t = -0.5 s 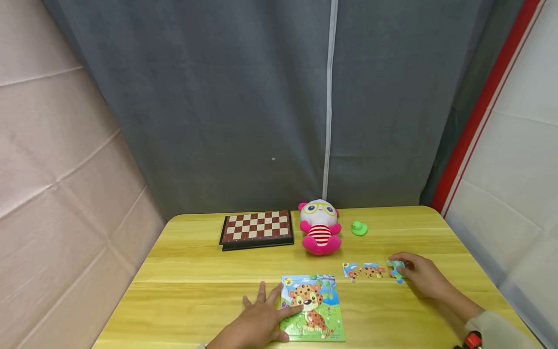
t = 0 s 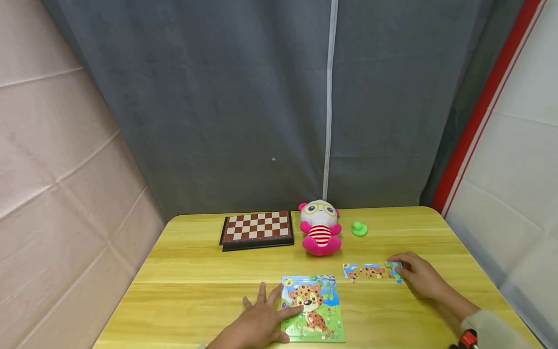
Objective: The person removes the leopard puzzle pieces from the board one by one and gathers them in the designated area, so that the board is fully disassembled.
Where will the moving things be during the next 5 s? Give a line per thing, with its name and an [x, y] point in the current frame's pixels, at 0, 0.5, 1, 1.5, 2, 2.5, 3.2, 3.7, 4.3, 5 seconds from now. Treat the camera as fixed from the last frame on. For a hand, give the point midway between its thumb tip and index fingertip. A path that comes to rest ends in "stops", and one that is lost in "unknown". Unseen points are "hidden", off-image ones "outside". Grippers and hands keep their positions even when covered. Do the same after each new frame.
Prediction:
right hand: [393, 267] [393, 267] [393, 267] [393, 267] [392, 266] [380, 267] [354, 273] [333, 279] [311, 291] [294, 303]

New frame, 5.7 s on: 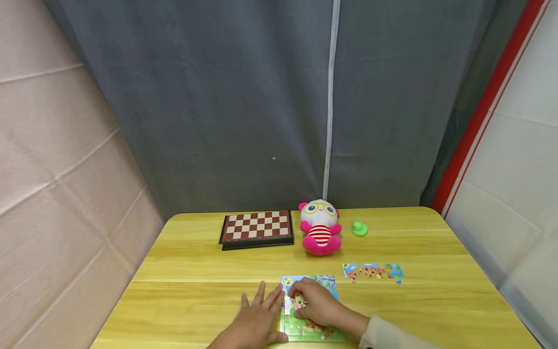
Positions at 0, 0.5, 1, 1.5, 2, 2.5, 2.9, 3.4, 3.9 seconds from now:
puzzle piece with purple flower and leopard cheek: [291, 306] [291, 306] [291, 305] [291, 304] [291, 304] [292, 303] [294, 299] [306, 297] [328, 294]
right hand: [291, 311] [291, 308] [289, 305] [290, 303] [289, 304] [290, 301] [293, 300] [304, 298] [323, 295]

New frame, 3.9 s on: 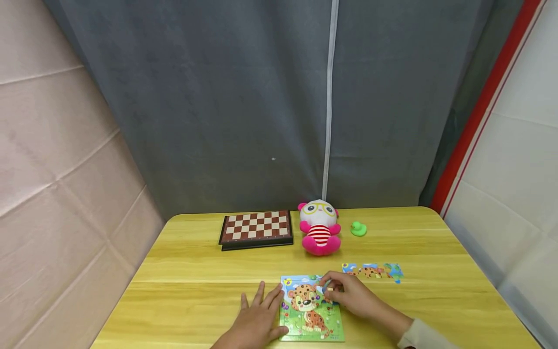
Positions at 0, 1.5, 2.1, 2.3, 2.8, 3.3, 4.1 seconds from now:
puzzle piece with purple flower and leopard cheek: [327, 294] [354, 297] stops
right hand: [322, 294] [351, 295] [351, 296] [351, 296] [349, 294] [340, 292] [318, 297]

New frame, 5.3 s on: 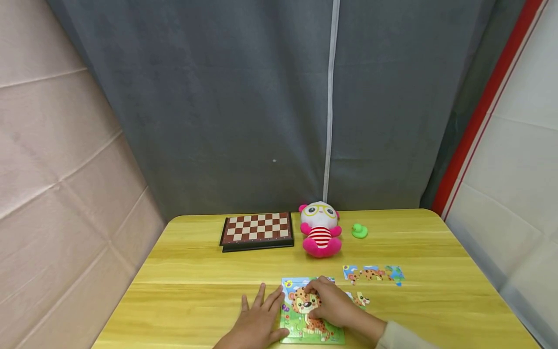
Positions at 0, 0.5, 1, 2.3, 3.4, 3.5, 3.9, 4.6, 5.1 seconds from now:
puzzle piece with leopard face: [310, 305] [310, 305] [310, 305] [310, 304] [312, 303] [313, 303] [327, 303] [355, 301] [378, 299]
right hand: [306, 309] [306, 310] [305, 309] [306, 309] [311, 297] [312, 297] [325, 296] [353, 291] [373, 290]

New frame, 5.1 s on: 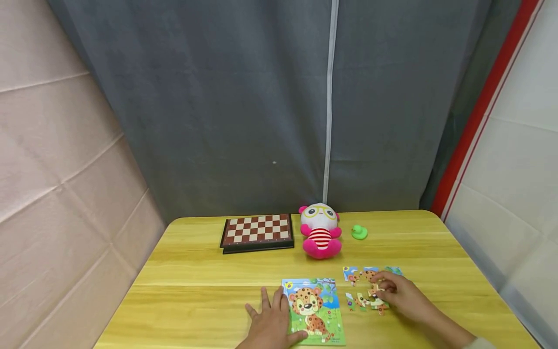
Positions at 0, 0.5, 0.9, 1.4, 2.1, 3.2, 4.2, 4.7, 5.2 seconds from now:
right hand: [373, 291] [376, 294] [376, 295] [376, 294] [373, 289] [327, 305] [321, 315] stops

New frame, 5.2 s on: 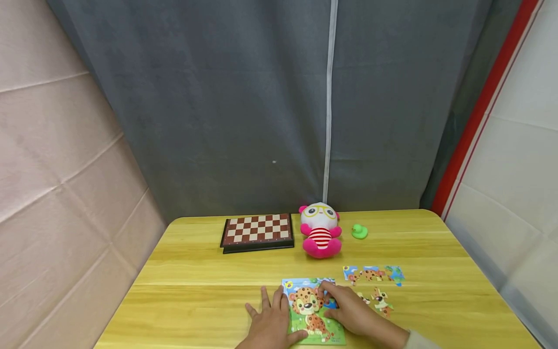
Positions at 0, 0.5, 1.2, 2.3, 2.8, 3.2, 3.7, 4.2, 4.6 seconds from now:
puzzle piece with blue pond and grass: [330, 304] [330, 303] [337, 299] [385, 294] [401, 295] stops
right hand: [322, 311] [322, 308] [332, 303] [379, 291] [398, 295] stops

